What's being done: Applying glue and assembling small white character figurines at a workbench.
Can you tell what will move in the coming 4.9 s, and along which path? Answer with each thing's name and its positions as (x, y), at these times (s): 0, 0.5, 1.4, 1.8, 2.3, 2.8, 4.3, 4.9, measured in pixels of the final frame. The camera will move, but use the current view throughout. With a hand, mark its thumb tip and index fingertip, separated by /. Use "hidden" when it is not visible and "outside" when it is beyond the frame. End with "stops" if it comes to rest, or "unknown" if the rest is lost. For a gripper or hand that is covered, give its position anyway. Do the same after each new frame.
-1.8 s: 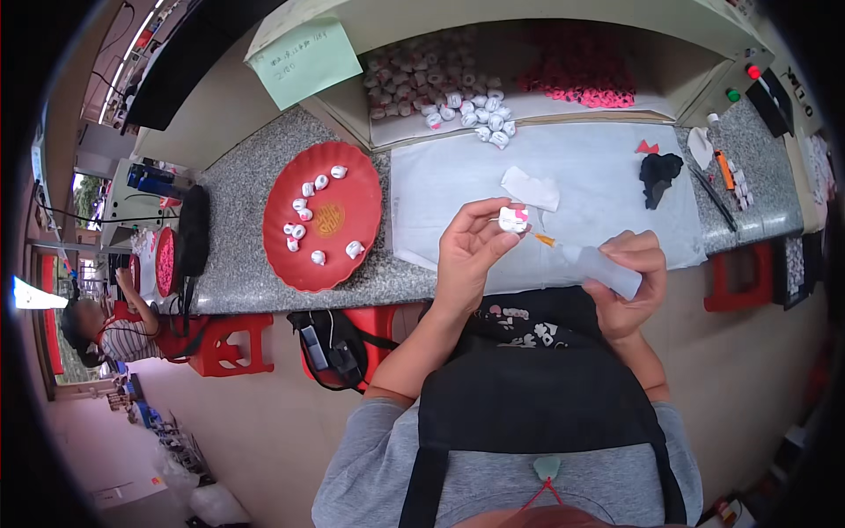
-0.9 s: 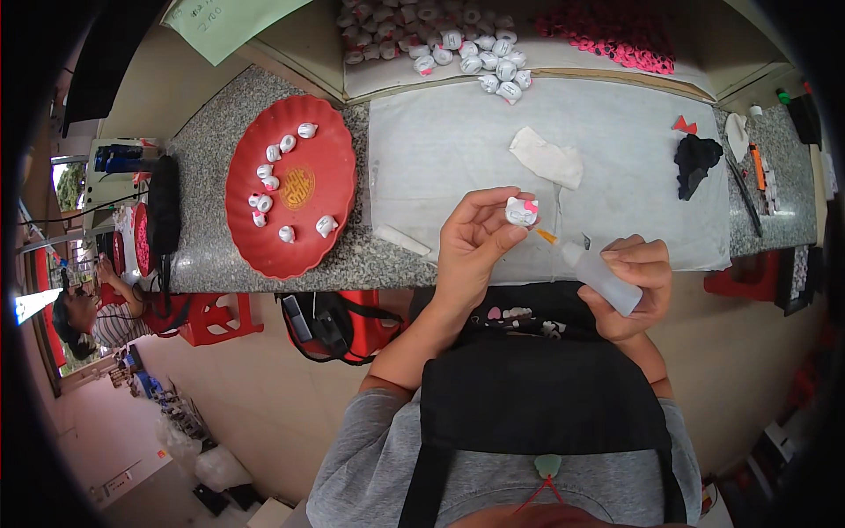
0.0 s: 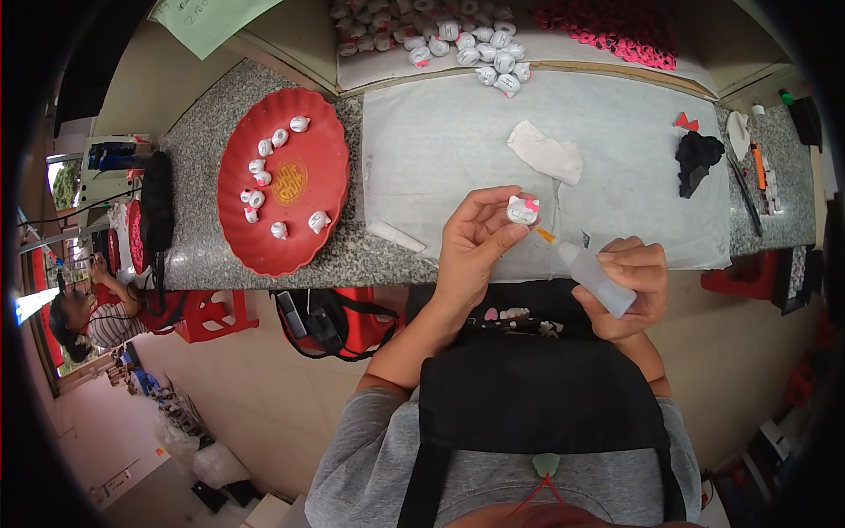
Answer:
translucent glue bottle with orange needle tip: (597, 279) (594, 278) (570, 8) outside (599, 209) (572, 212) (573, 221) (575, 213)
white cat-head figurine with pink bow: (523, 210) (525, 217) (477, 174) (468, 176) (504, 194) (514, 206) (524, 219) (531, 220)
tiny pink sunglasses: hidden hidden hidden hidden (542, 219) (516, 216) (522, 228) (530, 228)
left hand: (525, 230)/(516, 190) (528, 237)/(520, 198) (479, 191)/(463, 156) (465, 194)/(451, 160) (505, 213)/(492, 177) (514, 227)/(507, 190) (515, 234)/(518, 200) (525, 233)/(527, 204)
right hand: (573, 290)/(609, 272) (569, 288)/(606, 270) (562, 24)/(562, 8) (549, 13)/outside (561, 215)/(566, 209) (535, 217)/(541, 207) (535, 230)/(530, 205) (543, 231)/(538, 208)

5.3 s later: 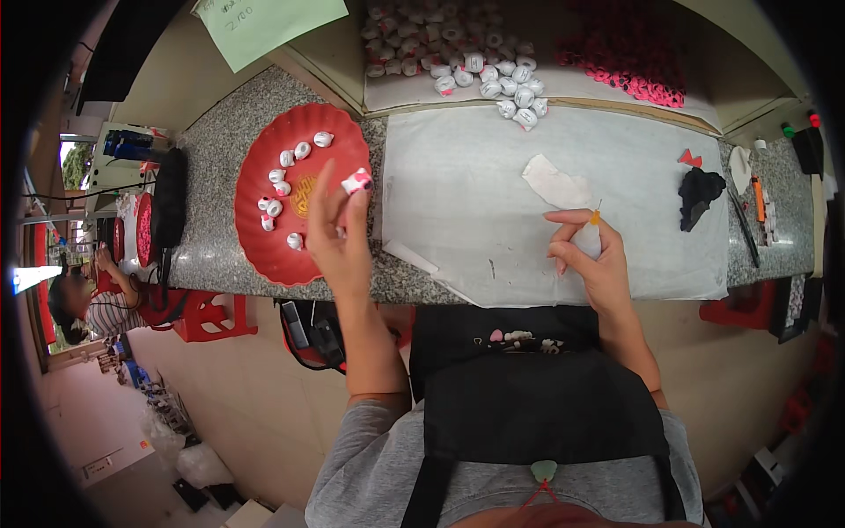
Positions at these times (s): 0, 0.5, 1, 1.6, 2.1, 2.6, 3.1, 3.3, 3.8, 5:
translucent glue bottle with orange needle tip: (589, 240) (601, 243) (633, 230) (606, 310) (600, 314) (600, 312) (594, 311) (604, 305) (639, 167) (567, 57)
white cat-head figurine with pink bow: (357, 182) (285, 249) stops
white cat-head figurine with pink bow: hidden hidden (508, 172) (516, 240) (521, 242) (524, 243) (524, 247) (525, 243) (472, 211) (490, 220)
left hand: (370, 194)/(355, 170) (523, 106)/(527, 91) (497, 173)/(511, 153) (514, 258)/(504, 213) (520, 261)/(510, 219) (524, 262)/(515, 220) (528, 266)/(524, 230) (529, 264)/(525, 227) (473, 231)/(460, 195) (492, 238)/(481, 200)
right hand: (555, 248)/(550, 218) (588, 250)/(596, 223) (626, 247)/(634, 205) (568, 338)/(626, 302) (567, 339)/(619, 308) (573, 325)/(620, 303) (567, 328)/(612, 302) (575, 322)/(620, 297) (624, 176)/(639, 157) (556, 69)/(562, 53)

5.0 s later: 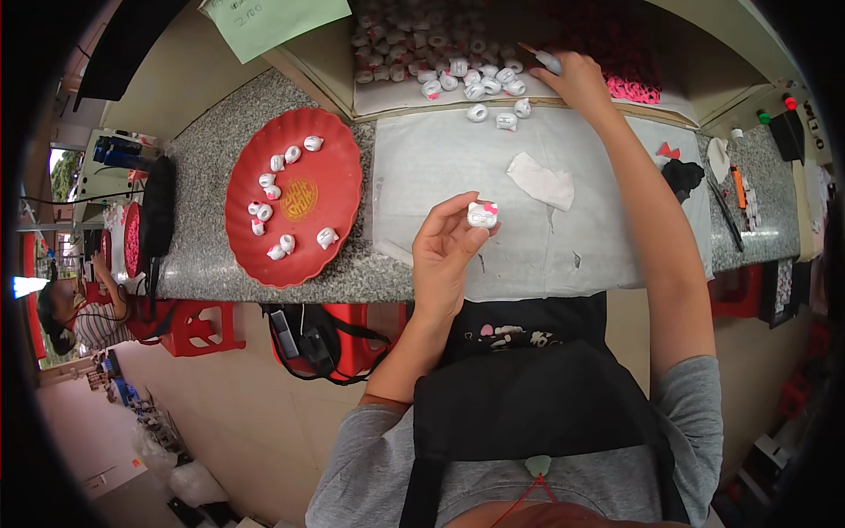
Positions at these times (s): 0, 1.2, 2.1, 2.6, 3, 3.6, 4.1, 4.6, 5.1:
translucent glue bottle with orange needle tip: (551, 62) (557, 223) (573, 240) (561, 247) (565, 245) (563, 247) (592, 220) (613, 220) (593, 226)
white cat-head figurine with pink bow: (482, 214) (509, 221) (522, 232) (522, 245) (526, 246) (522, 244) (415, 195) (321, 190) (350, 208)
white cat-head figurine with pink bow: (506, 121) (506, 121) (506, 121) (506, 121) (506, 121) (506, 121) (506, 121) (506, 121) (506, 155)
tiny pink sunglasses: hidden hidden (522, 242) (519, 256) (525, 258) (519, 255) (414, 203) (381, 207) (348, 211)
left hand: (484, 231)/(473, 195) (510, 242)/(497, 202) (514, 250)/(513, 224) (512, 264)/(516, 236) (516, 262)/(520, 239) (516, 263)/(516, 233) (409, 209)/(400, 187) (325, 192)/(312, 168) (505, 132)/(518, 114)
right hand: (540, 73)/(545, 59) (530, 219)/(524, 207) (537, 246)/(542, 240) (525, 267)/(523, 228) (530, 264)/(528, 236) (531, 259)/(524, 232) (616, 192)/(562, 170) (644, 193)/(591, 178) (607, 224)/(586, 194)

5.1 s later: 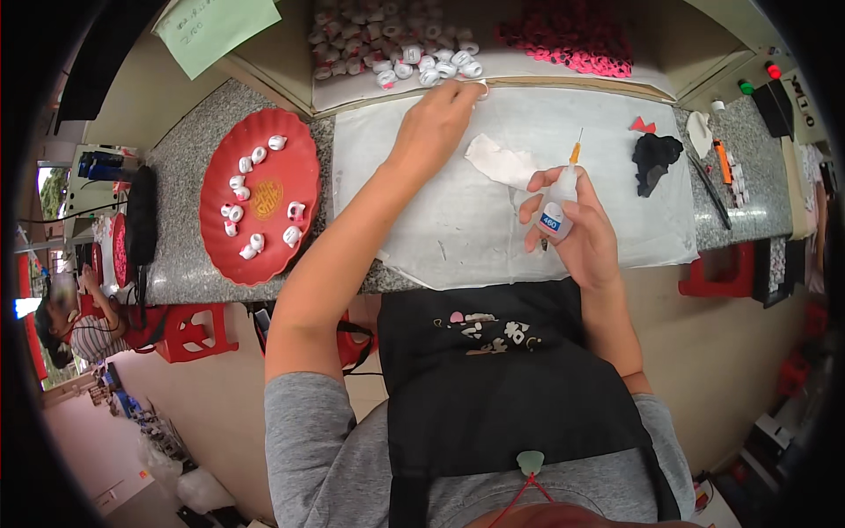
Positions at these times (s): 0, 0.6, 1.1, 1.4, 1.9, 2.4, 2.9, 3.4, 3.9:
translucent glue bottle with orange needle tip: (560, 205) (582, 193) (555, 259) (554, 259) (556, 263) (553, 268) (542, 268) (580, 199) (547, 52)
white cat-head figurine with pink bow: (468, 136) (463, 189) (465, 208) (469, 210) (471, 213) (473, 212) (474, 219) (428, 198) (435, 205)
left hand: (467, 115)/(479, 95) (459, 201)/(461, 172) (470, 227)/(456, 186) (475, 229)/(462, 190) (476, 231)/(463, 194) (478, 233)/(466, 195) (482, 238)/(474, 202) (441, 217)/(424, 182) (443, 222)/(428, 186)
right hand: (574, 202)/(551, 172) (575, 208)/(579, 179) (523, 277)/(565, 243) (520, 279)/(560, 246) (527, 281)/(564, 249) (523, 285)/(560, 254) (515, 287)/(551, 255) (563, 207)/(586, 179) (547, 60)/(551, 46)

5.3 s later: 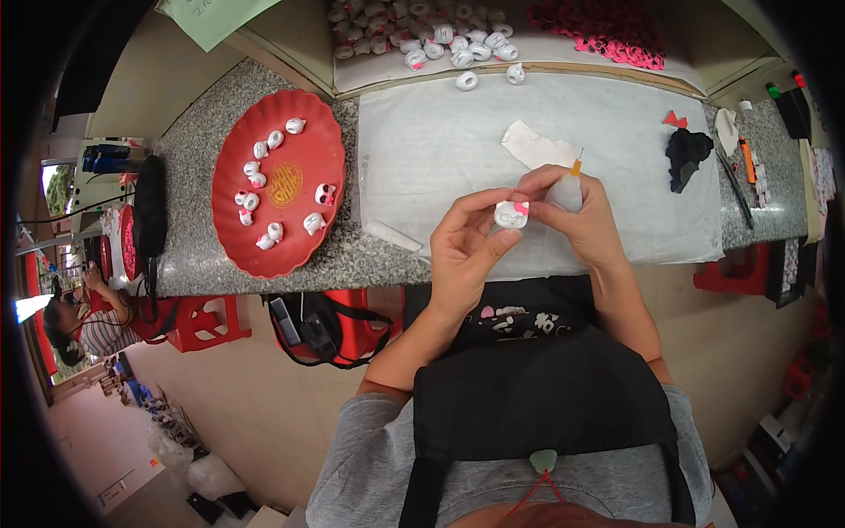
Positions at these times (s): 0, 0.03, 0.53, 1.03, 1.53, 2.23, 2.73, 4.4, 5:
translucent glue bottle with orange needle tip: (566, 193) (568, 193) (580, 212) (573, 214) (559, 223) (562, 224) (555, 223) (605, 261) (601, 263)
white cat-head figurine with pink bow: (511, 214) (511, 214) (503, 206) (510, 212) (522, 230) (522, 224) (517, 232) (304, 154) (304, 154)
white cat-head figurine with pink bow: (515, 74) (515, 74) (515, 74) (515, 74) (515, 74) (515, 74) (515, 74) (501, 198) (509, 199)
left hand: (517, 238)/(503, 193) (517, 237)/(503, 193) (503, 224)/(494, 190) (511, 234)/(503, 196) (511, 245)/(515, 217) (511, 241)/(513, 207) (510, 250)/(507, 224) (504, 220)/(490, 174) (511, 222)/(499, 177)
right hand: (530, 208)/(529, 194) (530, 208)/(528, 194) (542, 222)/(547, 213) (530, 223)/(539, 205) (523, 251)/(517, 215) (529, 238)/(518, 209) (522, 243)/(512, 215) (571, 282)/(620, 244) (565, 283)/(615, 251)

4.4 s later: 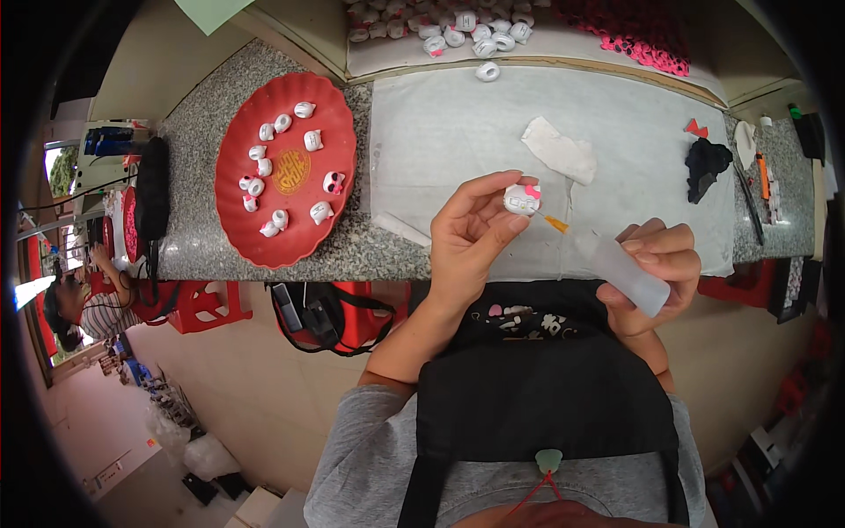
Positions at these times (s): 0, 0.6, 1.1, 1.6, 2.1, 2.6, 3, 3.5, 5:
translucent glue bottle with orange needle tip: (626, 275) (622, 276) (624, 275) (618, 278) (621, 267) (638, 101) (579, 15) (619, 184) (585, 230)
white cat-head figurine with pink bow: (523, 199) (531, 201) (529, 202) (531, 206) (533, 201) (454, 168) (476, 188) (505, 184) (538, 235)
tiny pink sunglasses: hidden hidden hidden hidden hidden hidden hidden (553, 191) (538, 245)
left hand: (523, 221)/(511, 172) (530, 223)/(520, 175) (530, 225)/(521, 177) (533, 229)/(529, 184) (534, 224)/(530, 179) (461, 187)/(443, 146) (482, 206)/(465, 164) (507, 206)/(494, 163) (527, 249)/(529, 224)
right hand: (590, 293)/(643, 259) (584, 294)/(638, 266) (587, 292)/(639, 267) (583, 296)/(636, 267) (588, 286)/(637, 260) (626, 109)/(630, 88) (568, 19)/(582, 10) (572, 185)/(577, 176) (540, 254)/(537, 218)

